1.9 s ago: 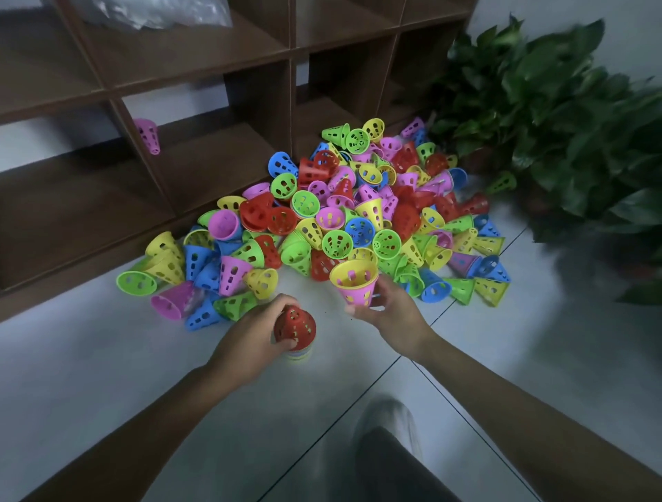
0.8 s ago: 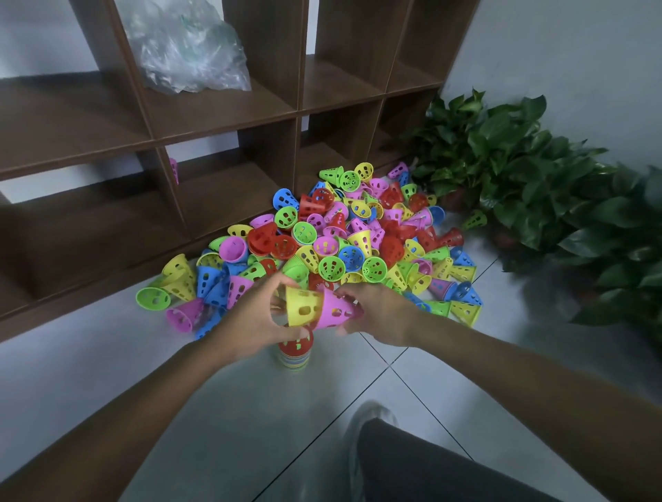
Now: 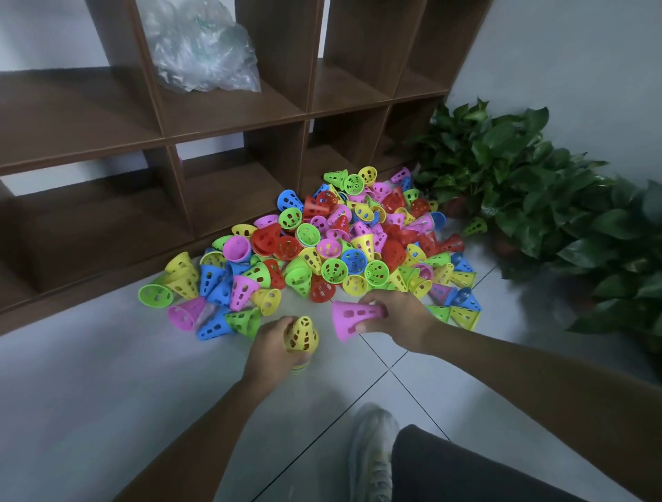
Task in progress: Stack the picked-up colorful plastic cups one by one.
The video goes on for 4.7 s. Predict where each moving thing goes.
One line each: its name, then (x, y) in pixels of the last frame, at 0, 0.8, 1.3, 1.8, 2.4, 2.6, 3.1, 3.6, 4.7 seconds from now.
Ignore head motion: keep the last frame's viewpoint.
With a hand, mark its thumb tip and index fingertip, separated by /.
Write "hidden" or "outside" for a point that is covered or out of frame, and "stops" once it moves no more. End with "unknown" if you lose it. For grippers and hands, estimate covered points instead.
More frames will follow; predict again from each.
yellow plastic cup: (301, 335) (293, 355) hidden hidden hidden hidden hidden hidden hidden
pink plastic cup: (355, 319) (303, 333) (297, 337) stops
pink plastic cup: (243, 292) (243, 292) (243, 292) (243, 292) (243, 292) (243, 292) (243, 292) (246, 289) (226, 300)
green plastic cup: (298, 277) (298, 277) (298, 277) (298, 277) (298, 277) (298, 277) (298, 277) (293, 271) (317, 309)
left hand: (311, 362)/(299, 329) (247, 336)/(248, 318) (224, 310)/(224, 299) (185, 285)/(187, 269) (240, 274)/(239, 267) (238, 275)/(237, 263) (217, 306)/(220, 287) (254, 299)/(234, 282) (220, 305)/(214, 292)
right hand: (354, 328)/(362, 313) (314, 336)/(309, 312) (329, 324)/(315, 290) (327, 306)/(323, 280) (312, 269)/(312, 249) (299, 280)/(302, 255) (290, 291)/(297, 267) (288, 289)/(300, 259) (306, 329)/(315, 298)

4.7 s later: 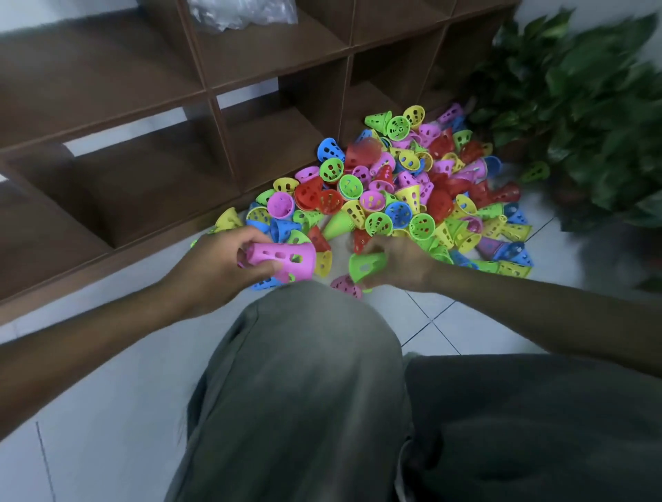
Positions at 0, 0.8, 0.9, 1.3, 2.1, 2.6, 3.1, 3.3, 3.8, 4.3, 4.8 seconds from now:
pink plastic cup: (281, 259) (333, 266) (336, 270) (348, 290) (351, 301) (351, 301) (351, 301) (351, 301) hidden hidden hidden
green plastic cup: (367, 267) (346, 292) (346, 292) hidden hidden hidden hidden hidden hidden hidden hidden
blue plastic cup: (267, 277) (267, 277) (267, 277) (267, 277) (274, 283) (257, 291) (324, 255) (342, 279) (347, 287) hidden hidden
yellow plastic cup: (323, 263) (323, 263) (323, 263) (323, 263) (315, 261) (321, 262) (375, 225) (392, 230) (372, 249) (345, 287) (346, 294)
left hand: (280, 265)/(272, 253) (327, 263)/(323, 258) (333, 267)/(328, 258) (354, 294)/(352, 273) (280, 294)/(275, 271) (266, 295)/(260, 270) (328, 267)/(325, 241) (346, 287)/(350, 255) (349, 299)/(348, 253) (289, 283)/(278, 260) (295, 297)/(285, 266)
right hand: (357, 287)/(364, 256) (383, 281)/(387, 251) (388, 276)/(392, 249) (393, 272)/(395, 250) (315, 263)/(318, 245) (318, 271)/(330, 263) (367, 234)/(363, 235) (382, 241)/(378, 238) (362, 269)/(371, 249) (344, 303)/(348, 270) (372, 307)/(366, 270)

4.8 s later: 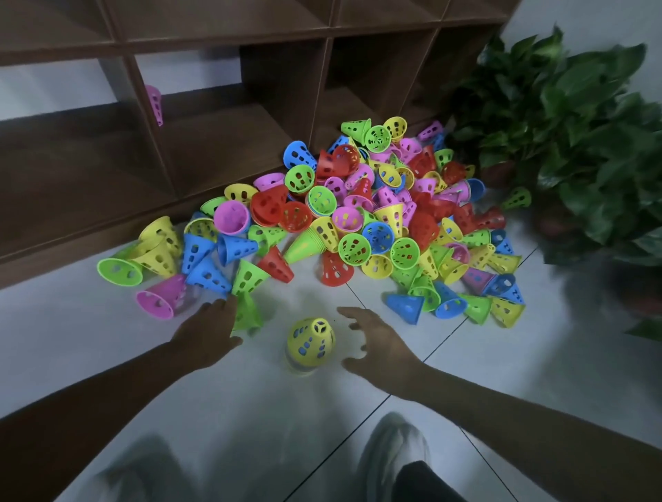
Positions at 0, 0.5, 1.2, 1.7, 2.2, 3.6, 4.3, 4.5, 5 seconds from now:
green plastic cup: (245, 314) (240, 303) (324, 340) (313, 338) hidden hidden hidden hidden hidden
blue plastic cup: (404, 306) (403, 304) (397, 308) (378, 284) (305, 324) (312, 334) hidden hidden hidden
green plastic cup: (248, 277) (248, 277) (248, 277) (248, 277) (248, 277) (281, 260) (315, 338) (311, 339) hidden
green plastic cup: (354, 248) (354, 248) (354, 248) (354, 248) (354, 248) (352, 251) (364, 269) (358, 272) (311, 337)
left hand: (243, 339)/(231, 297) (235, 327)/(231, 308) (314, 350)/(331, 318) (294, 357)/(311, 296) (236, 281)/(231, 263) (284, 268)/(276, 246) (319, 349)/(325, 317) (294, 356)/(309, 302) (182, 293)/(185, 259)
right hand: (345, 362)/(338, 310) (400, 314)/(401, 290) (404, 322)/(409, 298) (368, 289)/(380, 275) (302, 346)/(307, 303) (345, 265)/(352, 231) (365, 271)/(352, 268) (352, 284)/(345, 279) (306, 361)/(306, 313)

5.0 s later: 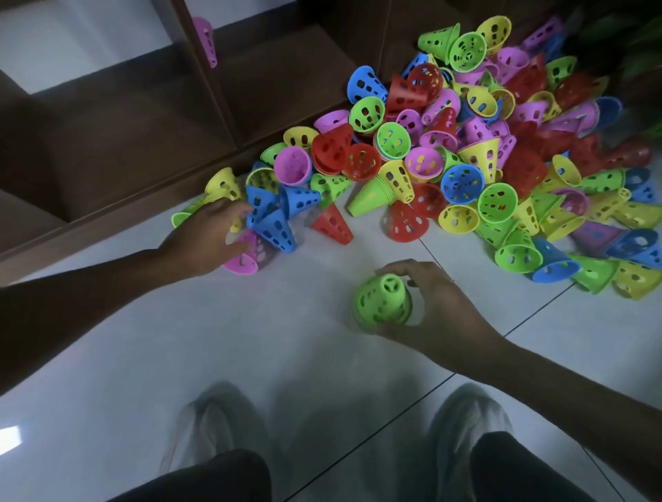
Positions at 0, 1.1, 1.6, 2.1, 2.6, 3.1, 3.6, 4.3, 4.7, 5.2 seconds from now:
blue plastic cup: (274, 230) (280, 227) (305, 240) (368, 261) (401, 299) (376, 318) hidden hidden hidden hidden
red plastic cup: (332, 224) (332, 221) (350, 224) (415, 220) (453, 209) (416, 289) (376, 306) (396, 302) stops
pink plastic cup: (243, 255) (243, 255) (243, 255) (243, 255) (243, 255) (245, 257) (246, 259) (266, 287) (324, 233) (384, 253)
left hand: (248, 248)/(248, 213) (282, 221)/(275, 230) (317, 232)/(304, 232) (395, 297)/(374, 213) (404, 317)/(422, 241) (317, 270)/(303, 254) (258, 251)/(246, 228) (268, 288)/(256, 275) (336, 233)/(314, 207) (393, 261)/(378, 207)
right hand: (377, 328)/(378, 276) (336, 237)/(326, 198) (351, 244)/(352, 213) (412, 243)/(433, 210) (458, 217)/(469, 193) (423, 303)/(414, 261) (379, 314)/(365, 282) (472, 239)/(474, 221) (473, 210)/(488, 177) (481, 211)/(475, 186)

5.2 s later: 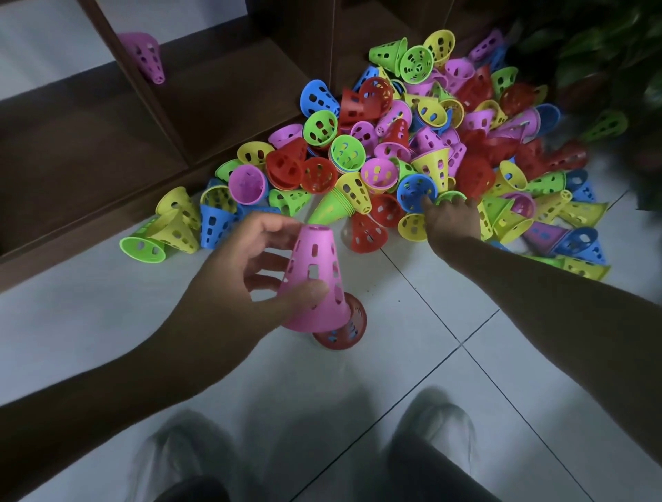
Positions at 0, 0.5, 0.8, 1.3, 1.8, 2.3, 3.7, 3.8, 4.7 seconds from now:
pink plastic cup: (313, 282) (321, 291) (333, 316) (338, 332) (338, 332) (338, 332) hidden hidden hidden
yellow plastic cup: (413, 227) (421, 220) (423, 220) (396, 219) (393, 272) (340, 236) (334, 335) (334, 335) hidden
blue plastic cup: (416, 193) (437, 183) (440, 186) (410, 182) (383, 218) (431, 210) (347, 217) (315, 191) (335, 332)
nested yellow and green plastic cups: hidden hidden hidden (402, 256) (372, 303) (415, 267) (363, 286) (379, 279) (394, 270)
left hand: (323, 290)/(312, 231) (331, 303)/(322, 241) (348, 336)/(342, 283) (327, 295)/(323, 236) (360, 277)/(356, 230) (312, 253)/(299, 208) (319, 240)/(316, 202) (290, 214)/(279, 179) (348, 334)/(340, 256)
right hand: (436, 219)/(429, 194) (435, 212)/(438, 198) (433, 219)/(441, 212) (411, 227)/(413, 223) (393, 278)/(382, 264) (436, 242)/(422, 241) (392, 266)/(377, 244) (405, 262)/(391, 229) (429, 255)/(408, 231)

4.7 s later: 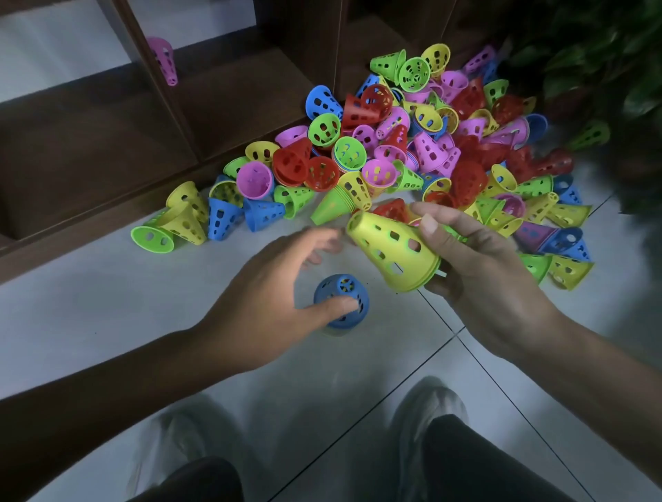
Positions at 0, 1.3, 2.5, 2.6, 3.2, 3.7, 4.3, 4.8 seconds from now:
nested yellow and green plastic cups: (394, 250) (344, 299) stops
green plastic cup: (294, 199) (294, 199) (294, 199) (294, 199) (303, 218) (339, 183) (383, 199) (382, 214)
blue plastic cup: (263, 213) (263, 213) (263, 213) (305, 191) (287, 218) (311, 179) (350, 172) (329, 209)
red plastic cup: (393, 211) (393, 211) (393, 211) (393, 211) (423, 201) (408, 159) (428, 141) (432, 144)
left hand: (354, 301)/(347, 234) (353, 311)/(355, 265) (302, 225)/(297, 199) (309, 227)/(306, 200) (285, 213)/(285, 206) (307, 188)/(313, 172) (351, 233)/(346, 180) (349, 250)/(335, 210)
right hand: (427, 228)/(408, 213) (441, 239)/(423, 248) (385, 239)/(401, 213) (386, 239)/(405, 214) (415, 225)/(423, 208) (387, 188)/(408, 162) (388, 195)/(418, 151) (393, 203)/(422, 153)

